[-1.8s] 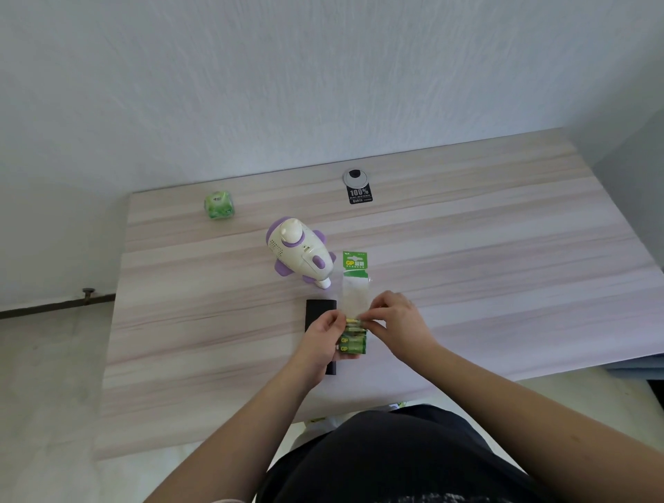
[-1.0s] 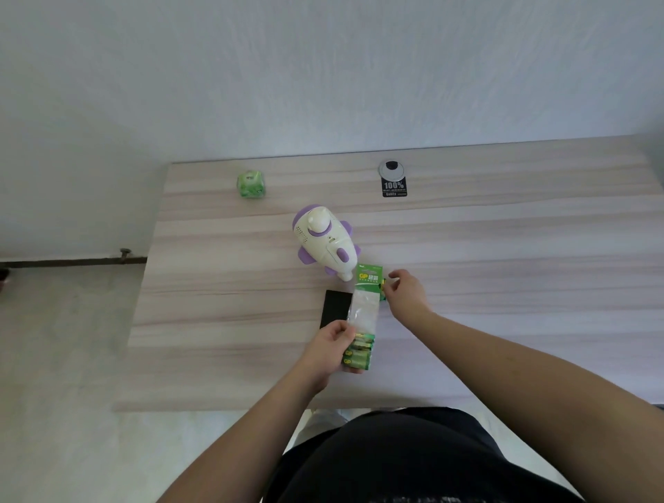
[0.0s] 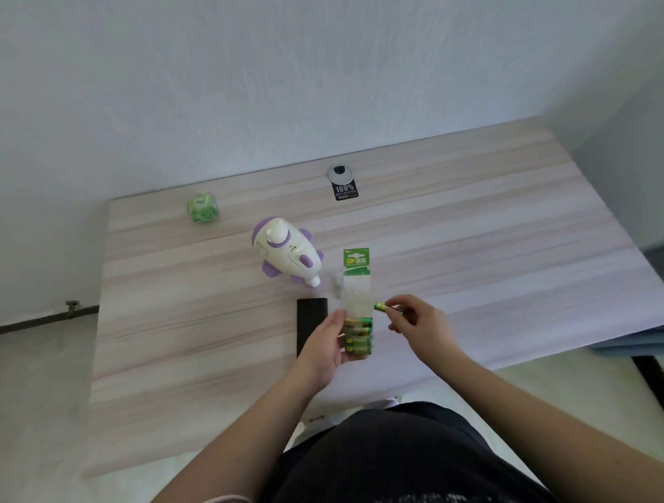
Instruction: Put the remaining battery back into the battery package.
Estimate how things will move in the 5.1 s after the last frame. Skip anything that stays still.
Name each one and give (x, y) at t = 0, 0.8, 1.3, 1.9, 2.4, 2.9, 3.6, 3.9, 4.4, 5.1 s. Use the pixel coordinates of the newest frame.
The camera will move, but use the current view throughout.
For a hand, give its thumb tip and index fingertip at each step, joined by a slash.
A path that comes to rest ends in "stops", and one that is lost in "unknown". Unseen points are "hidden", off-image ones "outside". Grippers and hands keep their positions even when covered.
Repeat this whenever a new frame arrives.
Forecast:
green battery package: (357, 302) (358, 299) (363, 298) (344, 302) (339, 317) (344, 311) (364, 303) (361, 302) (349, 305) (338, 308)
green and gold battery: (385, 308) (362, 313) (365, 309) hidden hidden hidden hidden hidden hidden hidden
green and gold battery: (350, 289) (350, 289) (350, 289) hidden hidden (365, 300) (371, 309) (358, 310) (342, 315) hidden
left hand: (341, 312)/(358, 314) (342, 312)/(361, 315) (351, 305)/(362, 310) (336, 310)/(345, 312) (330, 324)/(340, 326) (334, 320)/(344, 322) (344, 306)/(364, 314) (343, 306)/(356, 306) (337, 303)/(346, 309) (326, 303)/(335, 308)
right hand: (389, 310)/(386, 307) (373, 314)/(372, 309) (376, 307)/(372, 304) (376, 273)/(369, 273) (343, 291)/(350, 280) (371, 306)/(376, 304) (380, 309)/(378, 303) (370, 310)/(368, 299) (364, 313)/(359, 306) (350, 319)/(349, 305)

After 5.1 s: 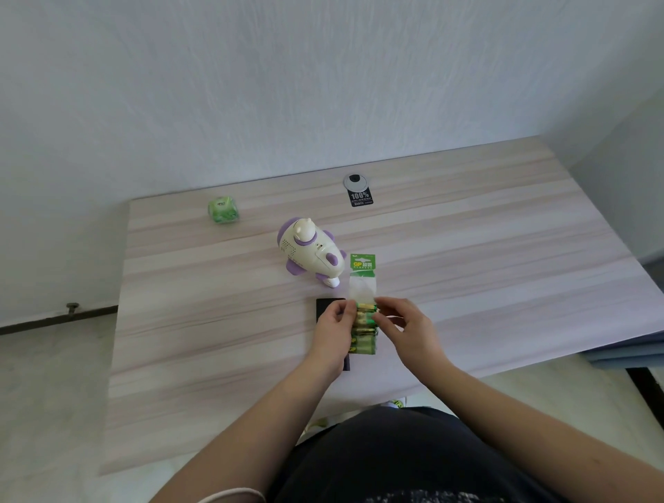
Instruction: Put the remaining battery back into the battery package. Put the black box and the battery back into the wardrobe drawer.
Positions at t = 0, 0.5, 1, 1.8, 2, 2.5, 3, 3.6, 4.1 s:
green battery package: (363, 304) (363, 298) (358, 295) (356, 296) (357, 298) (347, 306) (348, 305) (373, 306) (390, 304)
flat black box: (324, 310) (324, 310) (324, 310) (324, 310) (324, 310) (324, 310) (324, 310) (324, 310) (336, 333)
left hand: (351, 299)/(360, 305) (352, 295)/(360, 301) (346, 292)/(354, 299) (348, 297)/(353, 305) (348, 299)/(352, 305) (339, 305)/(341, 310) (341, 309)/(346, 312) (339, 317)/(340, 319) (354, 346)/(316, 332)
right hand: (376, 314)/(374, 301) (367, 314)/(375, 299) (380, 304)/(367, 293) (361, 304)/(363, 299) (362, 307)/(360, 304) (352, 306)/(353, 307) (355, 310)/(351, 314) (380, 305)/(375, 307) (397, 302)/(393, 304)

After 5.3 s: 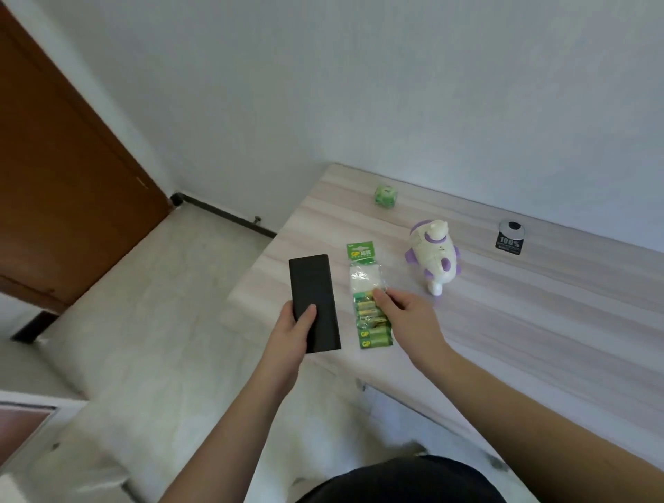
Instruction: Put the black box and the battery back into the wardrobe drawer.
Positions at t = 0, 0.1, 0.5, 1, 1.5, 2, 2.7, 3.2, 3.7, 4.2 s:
green battery package: (368, 295) (337, 287) (121, 290) outside outside outside outside outside outside outside
flat black box: (314, 303) (263, 310) outside outside outside outside outside outside outside outside
left hand: (312, 305)/(315, 299) (270, 304)/(281, 297) (30, 320)/(46, 311) outside outside outside outside outside outside outside
right hand: (377, 289)/(372, 308) (344, 282)/(342, 302) (127, 274)/(121, 291) outside outside outside outside outside outside outside

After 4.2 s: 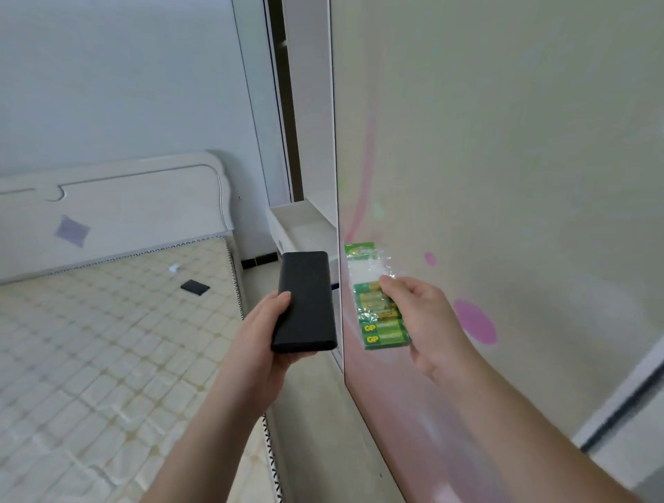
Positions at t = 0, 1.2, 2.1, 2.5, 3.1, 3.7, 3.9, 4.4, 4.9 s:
green battery package: (373, 295) (287, 188) (260, 159) (261, 156) (300, 148) (296, 142) (288, 138) (279, 142) (283, 162)
flat black box: (305, 301) (247, 178) (239, 140) (239, 140) (279, 133) (284, 135) (281, 133) (280, 149) (285, 170)
left hand: (291, 293)/(308, 293) (241, 194)/(249, 195) (232, 157)/(239, 159) (238, 159)/(244, 161) (287, 154)/(295, 158) (304, 167)/(311, 169) (302, 168)/(310, 173) (299, 197)/(304, 197) (298, 215)/(302, 219)
right hand: (378, 277)/(370, 290) (290, 181)/(287, 188) (263, 156)/(260, 161) (266, 158)/(263, 160) (315, 158)/(312, 164) (326, 171)/(321, 174) (321, 174)/(317, 176) (314, 199)/(308, 199) (304, 220)/(300, 221)

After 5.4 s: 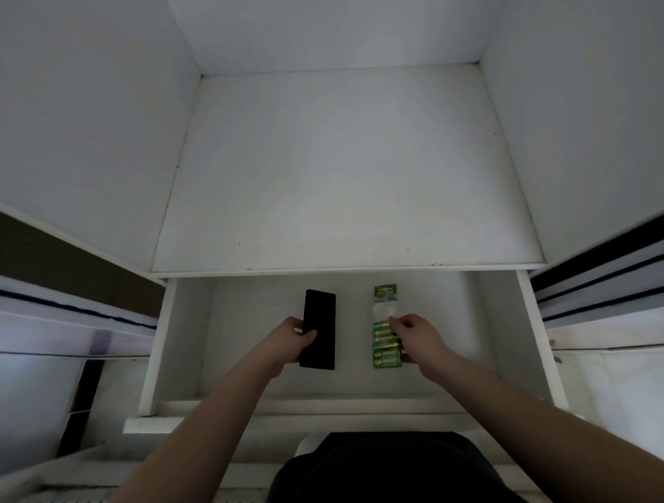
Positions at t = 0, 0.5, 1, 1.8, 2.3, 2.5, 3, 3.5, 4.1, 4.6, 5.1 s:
green battery package: (386, 326) (377, 309) (372, 313) (369, 350) (369, 350) (369, 350) (369, 350) (369, 350) hidden hidden hidden
flat black box: (319, 329) (315, 321) (316, 320) (309, 360) (309, 360) (309, 360) (309, 360) (309, 360) hidden hidden hidden
white wardrobe drawer: (350, 351) (350, 351) (350, 351) (350, 351) (348, 351) (348, 349) (344, 323) (341, 311) (335, 294) (335, 286) (336, 286)
left hand: (316, 329)/(307, 327) (310, 331)/(302, 328) (311, 331)/(299, 320) (311, 333)/(316, 323) (326, 445)/(331, 408) (326, 434)/(332, 404) (321, 380)/(321, 358) (285, 387)/(299, 352) (281, 349)/(290, 305) (285, 327)/(291, 289) (301, 306)/(285, 283)
right hand: (390, 316)/(388, 327) (381, 311)/(384, 318) (383, 320)/(392, 320) (398, 335)/(399, 333) (379, 434)/(383, 403) (377, 426)/(388, 405) (375, 370)/(378, 351) (370, 381)/(373, 355) (364, 343)/(376, 302) (373, 327)/(379, 290) (363, 304)/(365, 273)

